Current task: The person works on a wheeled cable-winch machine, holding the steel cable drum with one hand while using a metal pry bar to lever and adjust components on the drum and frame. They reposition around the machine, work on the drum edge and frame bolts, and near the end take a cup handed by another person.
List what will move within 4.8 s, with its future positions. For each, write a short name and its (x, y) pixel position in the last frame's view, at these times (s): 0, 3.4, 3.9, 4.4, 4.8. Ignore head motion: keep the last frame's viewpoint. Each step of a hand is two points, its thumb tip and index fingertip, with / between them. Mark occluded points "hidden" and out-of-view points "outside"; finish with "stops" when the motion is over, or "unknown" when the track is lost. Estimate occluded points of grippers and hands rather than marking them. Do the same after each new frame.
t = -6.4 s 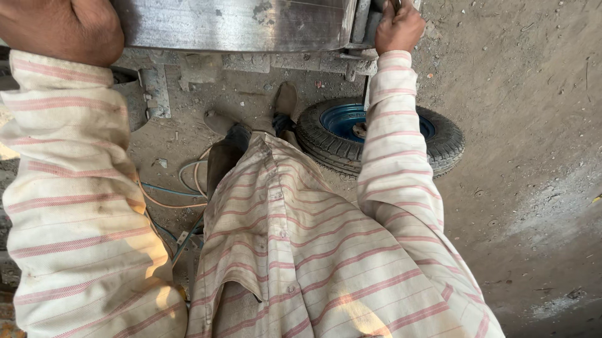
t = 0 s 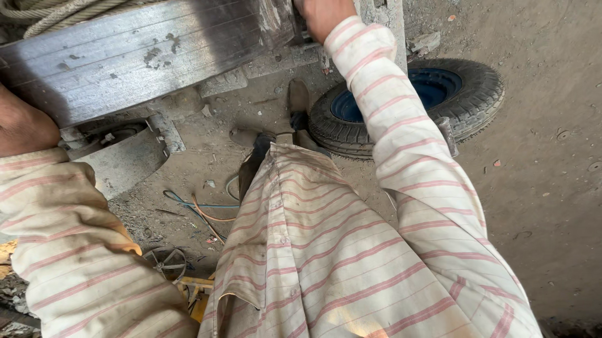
small steel try square with flat blade: hidden (281, 71) (276, 84) (286, 69) (278, 105)
right hand: (310, 12)/(306, 9) (278, 70)/(280, 70) (275, 88)/(281, 89) (275, 71)/(278, 68) (283, 115)/(288, 108)

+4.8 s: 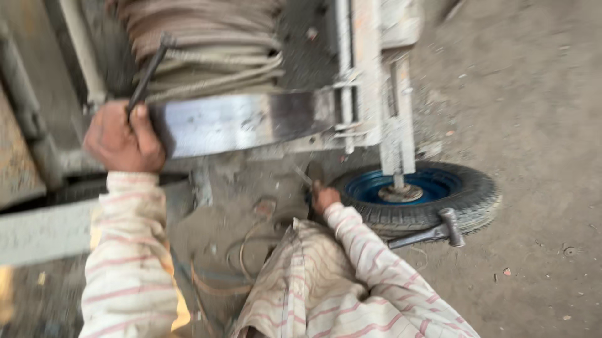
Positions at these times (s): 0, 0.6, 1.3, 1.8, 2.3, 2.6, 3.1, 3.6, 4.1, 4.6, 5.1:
long steel punch rod: (147, 77) (147, 64) (127, 102) (125, 105) (137, 90) (133, 92) (132, 90) (131, 92) (129, 92) (135, 92) (130, 95)
small steel try square with flat blade: (305, 177) (363, 198) (344, 210) (363, 173) (358, 106) (363, 104) (355, 98) (365, 106) (356, 95) (361, 111) (353, 92)
left hand: (136, 109)/(137, 118) (142, 101)/(138, 106) (136, 106)/(130, 105) (119, 114)/(122, 112) (127, 108)/(124, 116) (126, 109)/(122, 118) stops
right hand: (308, 186)/(312, 181) (366, 211)/(368, 209) (348, 223)/(353, 224) (376, 187)/(376, 183) (360, 105)/(362, 104) (364, 99)/(364, 101) (358, 100)/(359, 100) (365, 105)/(368, 110) (359, 95)/(358, 93) (365, 108)/(364, 107) (357, 103)/(357, 99)

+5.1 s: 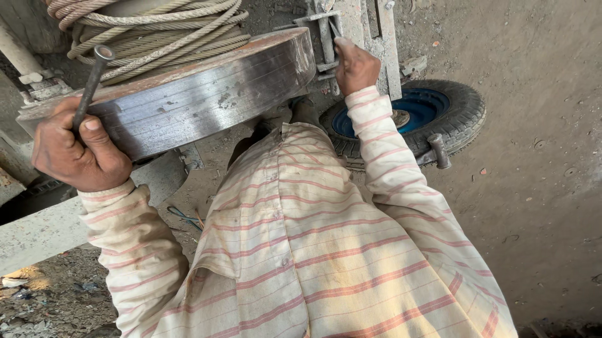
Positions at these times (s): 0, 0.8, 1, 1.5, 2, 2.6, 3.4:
long steel punch rod: (88, 94) (94, 89) (95, 87) (86, 69) (83, 67) (87, 59) (95, 73)
small steel try square with flat blade: (335, 30) (332, 26) (332, 14) (354, 17) outside (343, 45) (344, 123)
left hand: (91, 118)/(89, 127) (93, 117)/(94, 125) (91, 116)/(94, 119) (98, 96)/(99, 98) (94, 95)/(102, 110) (92, 96)/(89, 93) (95, 103)/(83, 94)
right hand: (340, 42)/(340, 38) (335, 19)/(334, 20) (336, 11)/(336, 14) (361, 20)/(361, 21) (363, 4)/(364, 1) (360, 51)/(360, 43) (353, 141)/(358, 131)

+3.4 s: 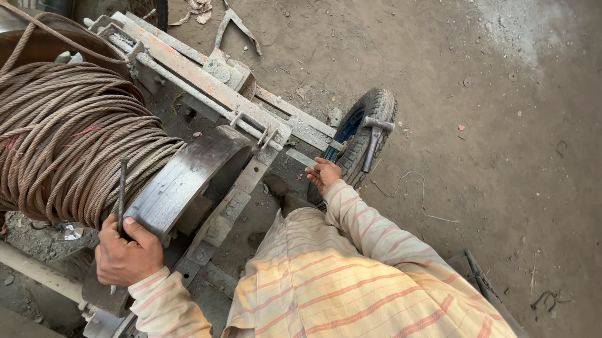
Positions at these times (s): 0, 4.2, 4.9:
long steel punch rod: (121, 207) (108, 203) (124, 203)
small steel try square with flat blade: (302, 159) (296, 168) (298, 175)
left hand: (128, 227)/(119, 226) (115, 227)/(111, 225) (127, 222)/(118, 218)
right hand: (317, 163)/(316, 157) (300, 181)/(296, 178) (305, 187)/(300, 186)

